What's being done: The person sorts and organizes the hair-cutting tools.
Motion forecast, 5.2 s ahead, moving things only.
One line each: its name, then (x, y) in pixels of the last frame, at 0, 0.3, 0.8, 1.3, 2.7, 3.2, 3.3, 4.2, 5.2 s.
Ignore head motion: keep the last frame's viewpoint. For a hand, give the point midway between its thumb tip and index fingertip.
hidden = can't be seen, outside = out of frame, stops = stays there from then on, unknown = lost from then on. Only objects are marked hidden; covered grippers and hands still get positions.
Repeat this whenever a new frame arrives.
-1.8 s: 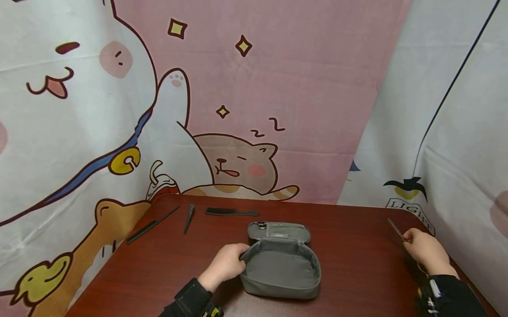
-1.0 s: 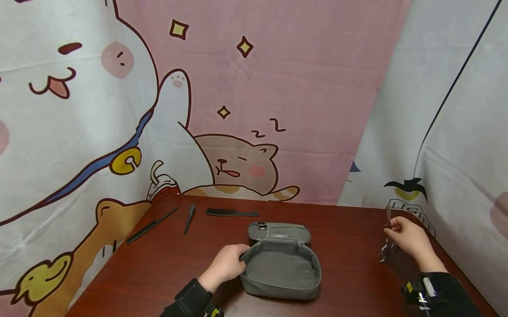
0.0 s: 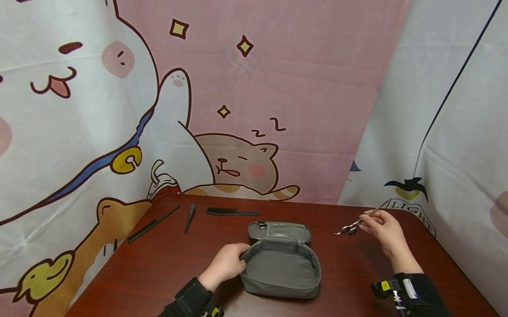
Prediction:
silver thinning scissors: (361, 220) (355, 219) (347, 218) (338, 217) (308, 217) (302, 219) (301, 220) (299, 221) (291, 219)
left hand: (250, 259) (250, 259) (250, 258) (250, 258) (284, 220) (290, 224) (289, 224) (287, 226) (275, 225)
right hand: (367, 218) (361, 215) (354, 215) (346, 214) (318, 213) (311, 216) stops

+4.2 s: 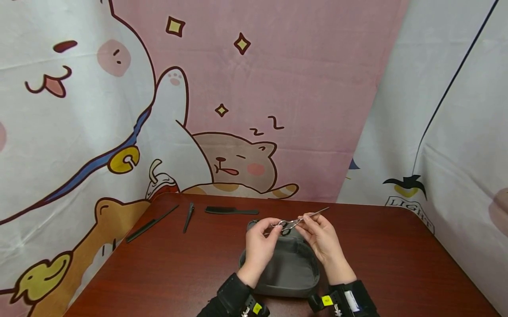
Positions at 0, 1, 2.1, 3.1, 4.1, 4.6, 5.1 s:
silver thinning scissors: (298, 220) (289, 218) (264, 220) (245, 226) (240, 231) stops
left hand: (285, 225) (273, 224) (246, 223) (226, 226) (221, 229) stops
right hand: (307, 217) (308, 217) (319, 221) (316, 226) (309, 231) (308, 229) (309, 225)

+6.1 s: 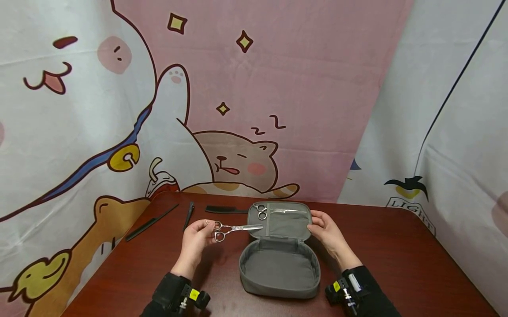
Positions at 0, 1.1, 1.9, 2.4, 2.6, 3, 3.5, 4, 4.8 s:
silver thinning scissors: (237, 228) (240, 228) (245, 227) (248, 228) (250, 228) (255, 229) (263, 229) (270, 230) (276, 231)
left hand: (218, 225) (221, 223) (227, 223) (230, 224) (232, 224) (237, 224) (244, 224) (252, 224) (255, 224)

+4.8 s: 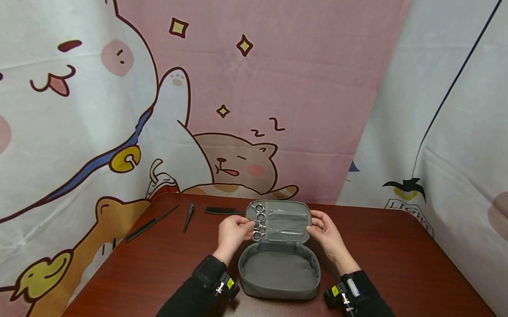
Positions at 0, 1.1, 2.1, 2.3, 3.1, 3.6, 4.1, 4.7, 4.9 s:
left hand: (255, 225) (248, 229) (250, 254) stops
right hand: (311, 221) (311, 221) (310, 224) (310, 225) (309, 233) (310, 238) (313, 246) (312, 255) (312, 258)

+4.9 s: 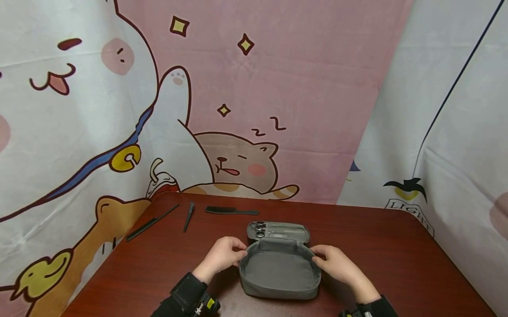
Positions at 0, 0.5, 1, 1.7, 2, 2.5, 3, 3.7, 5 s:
left hand: (250, 255) (250, 252) (246, 230) (237, 213) (234, 213) (235, 217) (234, 222) (233, 222) (235, 213)

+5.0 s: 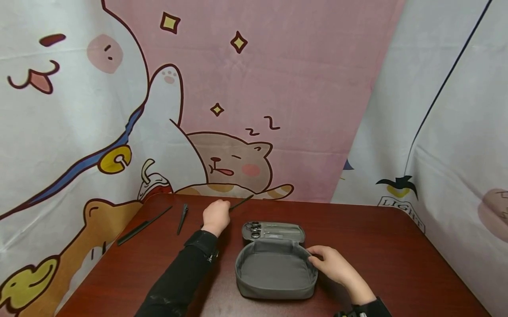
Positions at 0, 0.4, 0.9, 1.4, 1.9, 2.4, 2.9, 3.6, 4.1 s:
black comb with handle: (230, 209) (235, 206) (244, 205) (262, 211) (272, 220) (276, 222) (280, 225) (283, 238) (281, 249)
left hand: (229, 214) (237, 211) (247, 208) (264, 215) (275, 225) (278, 228) (272, 226) (249, 238) (246, 252)
right hand: (309, 258) (309, 255) (307, 228) (296, 213) (289, 207) (287, 212) (289, 212) (279, 224) (270, 241)

